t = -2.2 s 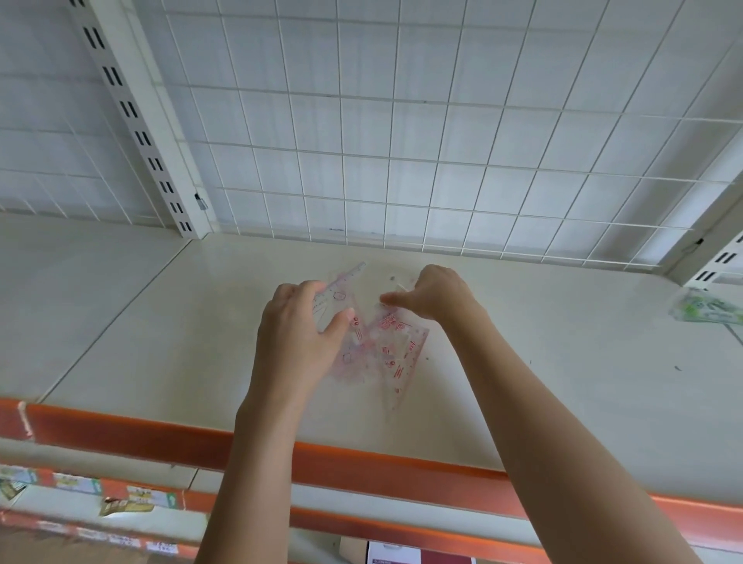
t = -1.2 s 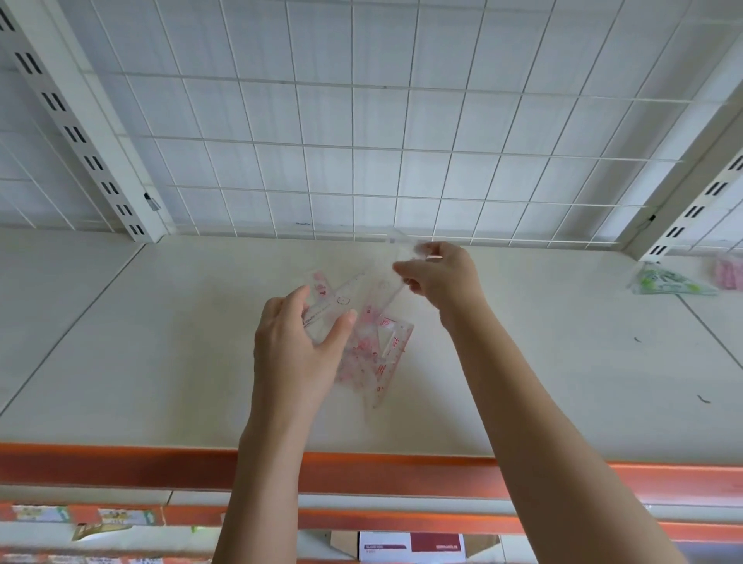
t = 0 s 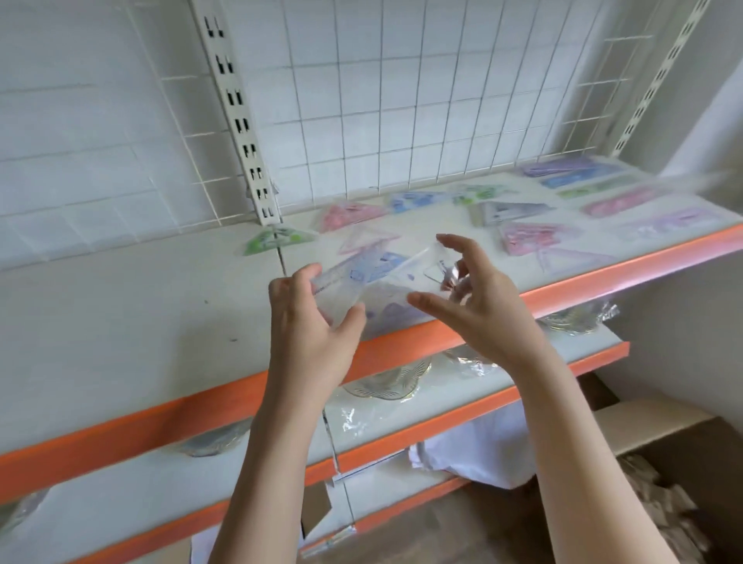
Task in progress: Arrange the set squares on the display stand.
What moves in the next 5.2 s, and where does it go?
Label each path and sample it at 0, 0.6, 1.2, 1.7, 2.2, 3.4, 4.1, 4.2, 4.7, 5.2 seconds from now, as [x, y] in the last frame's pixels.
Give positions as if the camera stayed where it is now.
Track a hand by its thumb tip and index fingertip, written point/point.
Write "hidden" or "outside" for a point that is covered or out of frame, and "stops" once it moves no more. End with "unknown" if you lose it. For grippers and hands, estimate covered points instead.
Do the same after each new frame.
clear purple set square: [346, 279] [452, 231] [480, 217] [477, 216] [519, 202] hidden hidden hidden hidden hidden
clear purple set square: [418, 274] [528, 236] [531, 208] [501, 207] hidden hidden hidden hidden hidden hidden
left hand: [356, 302]/[322, 258] [445, 251]/[438, 207] [482, 242]/[443, 215] [484, 231]/[441, 202] [520, 203]/[489, 179] [107, 304]/[89, 291] outside outside outside outside
right hand: [409, 292]/[434, 233] [520, 269]/[529, 220] [535, 223]/[534, 188] [512, 211]/[502, 184] [578, 216]/[572, 189] [176, 279]/[182, 255] outside outside outside outside

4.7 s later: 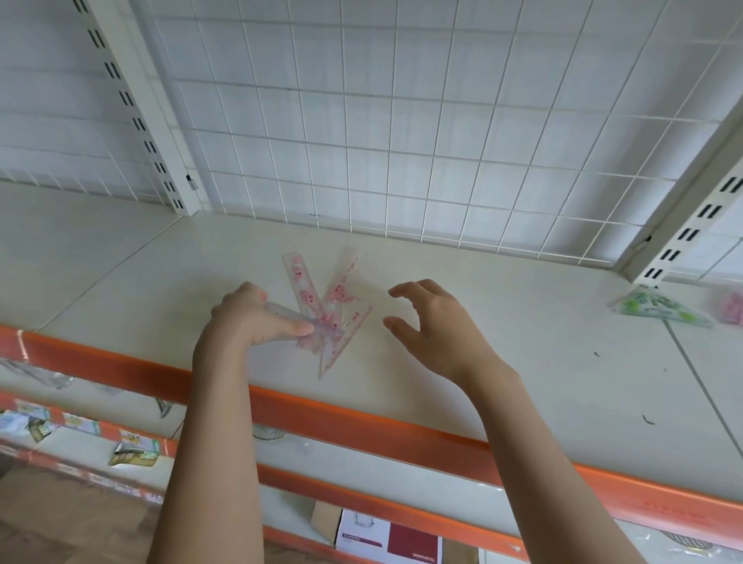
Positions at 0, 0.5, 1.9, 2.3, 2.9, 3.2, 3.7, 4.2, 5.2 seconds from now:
clear purple set square: [290, 320] [272, 340] [449, 309] outside outside outside outside outside outside
pink patterned ruler: [303, 287] [303, 287] [559, 305] outside outside outside outside outside outside
left hand: [317, 328]/[261, 296] [288, 328]/[265, 302] [459, 328]/[410, 265] outside/[670, 331] outside outside outside outside outside
right hand: [386, 315]/[387, 288] [356, 311]/[361, 288] [574, 328]/[575, 332] outside outside outside outside outside outside

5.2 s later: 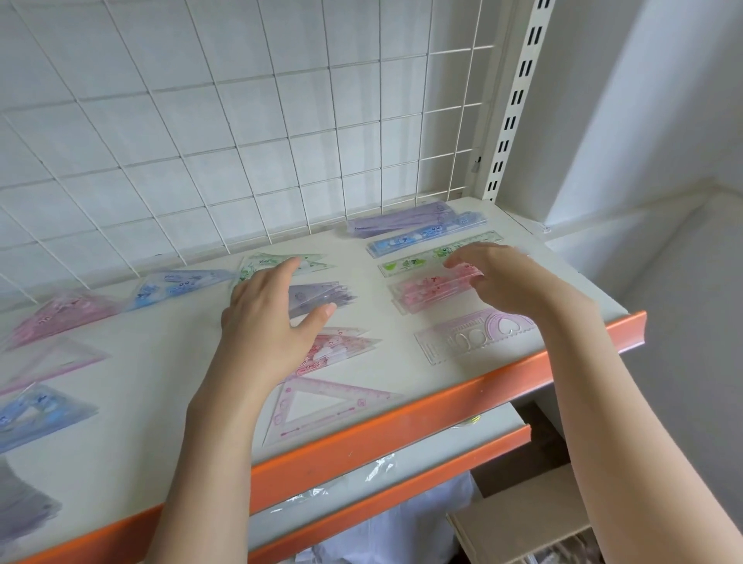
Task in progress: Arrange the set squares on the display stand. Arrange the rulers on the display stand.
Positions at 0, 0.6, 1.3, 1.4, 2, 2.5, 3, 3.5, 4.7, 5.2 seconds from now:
pink patterned ruler: [443, 286] [461, 278] stops
left hand: [327, 296]/[297, 248] [66, 417]/[37, 373] outside outside outside outside outside outside outside outside
right hand: [482, 273]/[445, 259] [159, 367]/[165, 339] outside outside outside outside outside outside outside outside

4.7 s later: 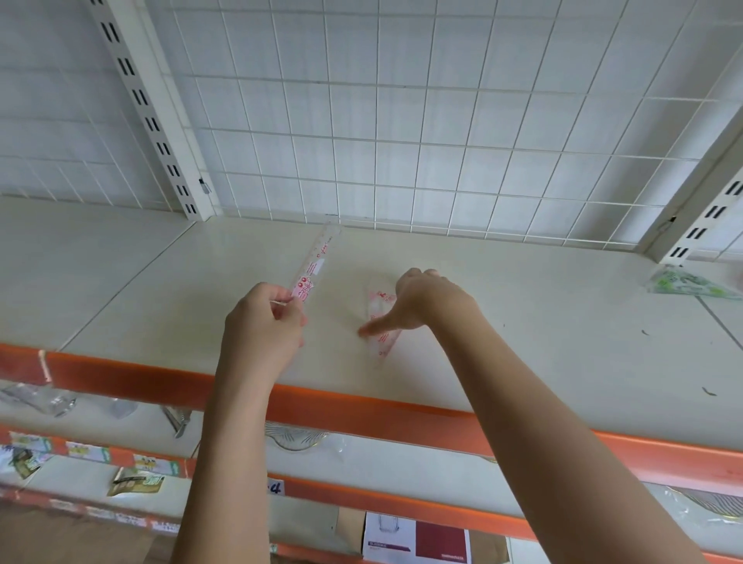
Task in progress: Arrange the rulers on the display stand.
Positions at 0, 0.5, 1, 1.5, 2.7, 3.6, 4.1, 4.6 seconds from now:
pink patterned ruler: [311, 270] [351, 254] [577, 262] outside outside outside outside outside
pink patterned set square: [381, 320] [416, 299] [663, 307] outside outside outside stops
left hand: [294, 294]/[299, 293] [349, 290]/[335, 275] [566, 295]/[549, 266] outside outside outside outside outside
right hand: [357, 329]/[409, 286] [411, 291]/[419, 268] [670, 304]/[703, 293] outside outside outside outside outside

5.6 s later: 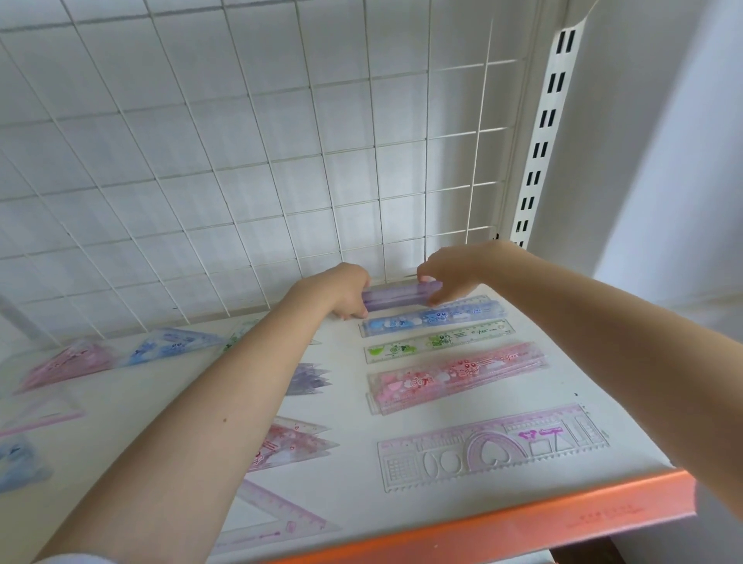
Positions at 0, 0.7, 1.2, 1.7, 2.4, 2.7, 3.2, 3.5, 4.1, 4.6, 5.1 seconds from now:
left hand: [360, 313]/[361, 297] [363, 310]/[374, 280] [346, 319]/[343, 282] [344, 300]/[350, 278] [347, 303]/[350, 278] [359, 305]/[353, 276] [368, 314]/[366, 296] [361, 314]/[362, 307] [359, 308]/[362, 280] [344, 303]/[342, 313] [346, 306]/[343, 308]
right hand: [428, 305]/[424, 282] [459, 302]/[447, 288] [471, 302]/[488, 282] [474, 296]/[475, 286] [479, 277]/[484, 281] [478, 279]/[474, 281] [461, 298]/[457, 282] [458, 299]/[460, 286] [489, 284]/[488, 284] [481, 285]/[476, 299] [482, 282]/[471, 300]

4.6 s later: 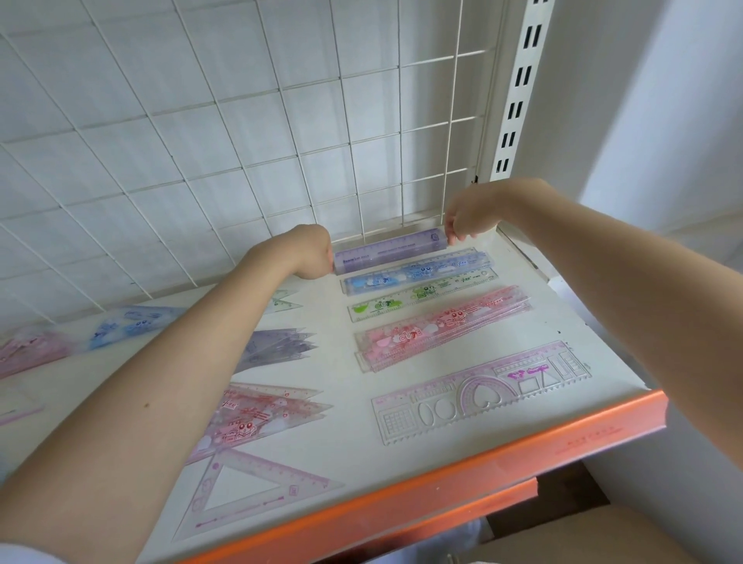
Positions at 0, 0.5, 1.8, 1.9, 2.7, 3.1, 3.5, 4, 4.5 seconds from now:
left hand: [320, 262]/[320, 272] [323, 265]/[320, 267] [352, 302]/[338, 286] [352, 300]/[340, 287] [351, 301]/[346, 286] [343, 302]/[341, 281] [332, 300]/[335, 284] [347, 294]/[334, 283] [339, 289]/[326, 290]
right hand: [462, 232]/[457, 246] [463, 229]/[453, 247] [491, 267]/[476, 246] [489, 266]/[473, 243] [479, 262]/[496, 256] [479, 263]/[476, 252] [483, 260]/[492, 254] stops

